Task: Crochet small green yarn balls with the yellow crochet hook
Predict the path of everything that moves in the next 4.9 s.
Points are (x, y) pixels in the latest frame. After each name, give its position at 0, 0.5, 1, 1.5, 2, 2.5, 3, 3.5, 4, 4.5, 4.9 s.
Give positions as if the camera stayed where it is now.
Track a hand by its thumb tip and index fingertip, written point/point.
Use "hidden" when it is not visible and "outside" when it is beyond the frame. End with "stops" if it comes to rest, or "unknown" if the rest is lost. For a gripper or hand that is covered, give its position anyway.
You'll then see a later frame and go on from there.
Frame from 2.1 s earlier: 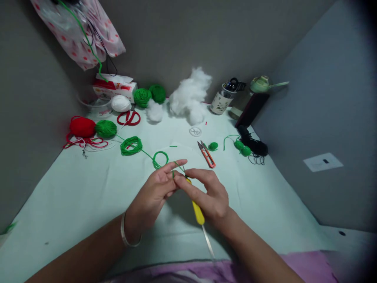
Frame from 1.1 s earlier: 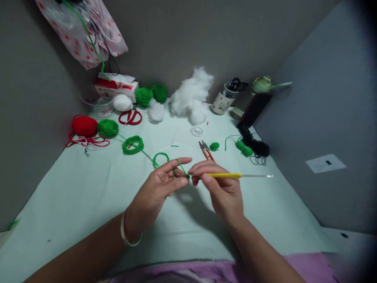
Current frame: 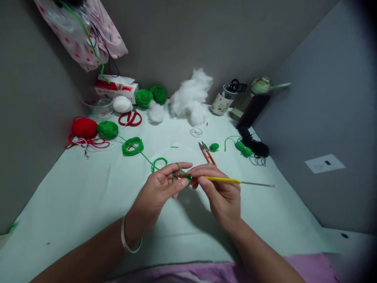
yellow crochet hook: (223, 180) (229, 172) (231, 199) (229, 179) (230, 187) (229, 172) (212, 214) (213, 204) (225, 179) (222, 209) (234, 179)
left hand: (192, 179)/(193, 166) (189, 175)/(190, 162) (188, 174)/(186, 162) (191, 177)/(190, 161) (187, 172)/(190, 165) (190, 175)/(191, 165) (192, 178)/(194, 165) (190, 176)/(189, 164) (189, 177)/(187, 162) (189, 176)/(187, 162) (190, 176)/(190, 163)
right hand: (197, 180)/(189, 179) (208, 172)/(200, 173) (202, 186)/(191, 183) (209, 176)/(199, 176) (205, 180)/(196, 175) (210, 173)/(199, 175) (197, 189)/(183, 183) (192, 186)/(181, 181) (202, 178)/(195, 177) (197, 188)/(185, 186) (210, 177)/(202, 177)

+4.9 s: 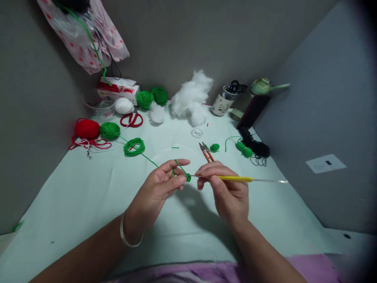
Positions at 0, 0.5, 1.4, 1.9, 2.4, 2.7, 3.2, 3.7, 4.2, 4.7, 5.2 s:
yellow crochet hook: (233, 178) (223, 196) (209, 216) (205, 211) (225, 179) (236, 180) (236, 181) (237, 181) (237, 181) (232, 185) (230, 175)
small green crochet piece with trailing yarn: (188, 178) (187, 178) hidden hidden (192, 184) (187, 179) (187, 180) (187, 181) (186, 181) (187, 181) (190, 182)
left hand: (190, 175)/(190, 164) (189, 174)/(191, 166) (191, 176)/(193, 165) (190, 176)/(190, 163) (195, 181)/(196, 165) (189, 176)/(190, 169) (189, 174)/(188, 177) (189, 176)/(187, 178) (190, 175)/(187, 178) (190, 177)/(186, 178) (193, 180)/(188, 165)
right hand: (210, 177)/(202, 177) (200, 184)/(190, 178) (196, 189)/(183, 185) (191, 188)/(179, 183) (204, 175)/(196, 173) (214, 177)/(204, 176) (214, 177)/(203, 178) (213, 177)/(202, 178) (212, 177)/(202, 178) (207, 181)/(197, 183) (210, 175)/(200, 177)

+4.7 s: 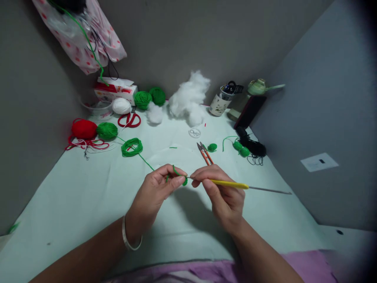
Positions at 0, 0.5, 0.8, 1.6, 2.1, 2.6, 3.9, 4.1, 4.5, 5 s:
yellow crochet hook: (229, 184) (227, 174) (222, 178) (224, 193) (232, 171) (229, 176) (231, 180) (230, 174) (217, 170) (212, 173)
left hand: (188, 176)/(184, 178) (191, 179)/(186, 164) (192, 180)/(186, 161) (192, 181)/(191, 161) (184, 173)/(185, 163) (185, 175)/(186, 167) (184, 174)/(184, 166) (185, 174)/(184, 164) (188, 175)/(187, 164) (190, 179)/(188, 171)
right hand: (204, 181)/(195, 183) (207, 174)/(198, 176) (202, 178)/(192, 178) (198, 184)/(191, 179) (214, 169)/(206, 171) (209, 176)/(198, 179) (208, 176)/(201, 174) (210, 173)/(203, 174) (204, 169)/(197, 170) (189, 179)/(193, 177)

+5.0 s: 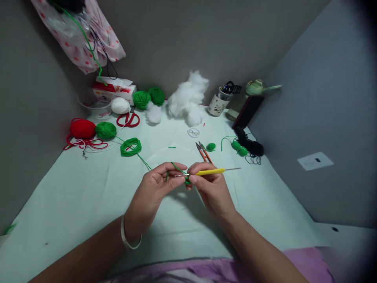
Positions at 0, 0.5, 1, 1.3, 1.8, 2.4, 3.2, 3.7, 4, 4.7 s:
yellow crochet hook: (210, 171) (209, 173) (210, 171) (207, 173) (207, 174) (211, 173) (217, 185) (213, 186) (213, 182) (221, 209)
small green crochet piece with trailing yarn: (188, 181) (192, 189) (192, 184) (188, 185) (191, 187) (190, 177) (188, 177) (186, 175) (184, 177) (182, 175)
left hand: (188, 177)/(187, 170) (191, 179)/(194, 171) (188, 178)/(188, 168) (187, 182)/(186, 166) (180, 186)/(184, 163) (182, 174)/(181, 162) (187, 178)/(183, 161) (185, 174)/(182, 159) (184, 174)/(183, 157) (182, 171)/(180, 159)
right hand: (188, 177)/(191, 175) (194, 186)/(197, 184) (194, 182)/(197, 179) (188, 184)/(192, 180) (191, 188)/(196, 185) (192, 177)/(197, 176) (189, 177)/(194, 179) (193, 178)/(190, 176) (193, 179)/(186, 175) (194, 190)/(183, 184)

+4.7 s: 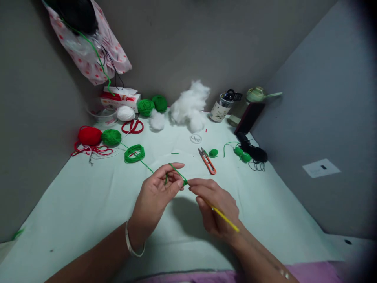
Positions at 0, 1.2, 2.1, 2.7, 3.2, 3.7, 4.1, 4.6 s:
yellow crochet hook: (224, 218) (226, 206) (222, 183) (222, 180) (231, 186) (232, 186) (230, 185) (227, 178)
left hand: (185, 179)/(183, 167) (188, 182)/(192, 168) (193, 188)/(193, 173) (189, 182)/(190, 174) (187, 182)/(186, 171) (188, 182)/(187, 172) stops
right hand: (197, 198)/(186, 192) (200, 192)/(192, 184) (202, 182)/(194, 182) (204, 182)/(196, 181) (209, 180)/(201, 179) (209, 183)/(200, 182) (209, 183)/(198, 183) (210, 179)/(201, 182)

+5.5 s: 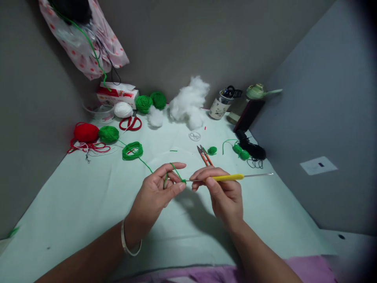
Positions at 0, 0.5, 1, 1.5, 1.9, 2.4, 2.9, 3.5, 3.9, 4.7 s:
yellow crochet hook: (227, 178) (226, 177) (226, 177) (224, 181) (219, 208) (229, 184) (271, 235) (264, 247) (260, 252) (226, 226)
small green crochet piece with trailing yarn: (184, 182) (184, 183) (184, 182) (187, 187) (186, 185) (181, 183) (200, 221) (216, 253) (205, 244) (196, 228)
left hand: (188, 181)/(185, 167) (189, 182)/(185, 168) (189, 182)/(186, 168) (193, 187)/(183, 158) (190, 180)/(188, 163) (183, 179)/(184, 161) (206, 221)/(208, 191) (219, 250)/(211, 217) (207, 244)/(197, 211) (185, 215)/(183, 202)
right hand: (206, 178)/(198, 180) (207, 178)/(198, 181) (207, 179)/(197, 181) (205, 182)/(194, 183) (194, 191)/(188, 181) (211, 179)/(204, 179) (247, 222)/(236, 224) (241, 237)/(230, 241) (235, 239)/(224, 242) (220, 222)/(212, 220)

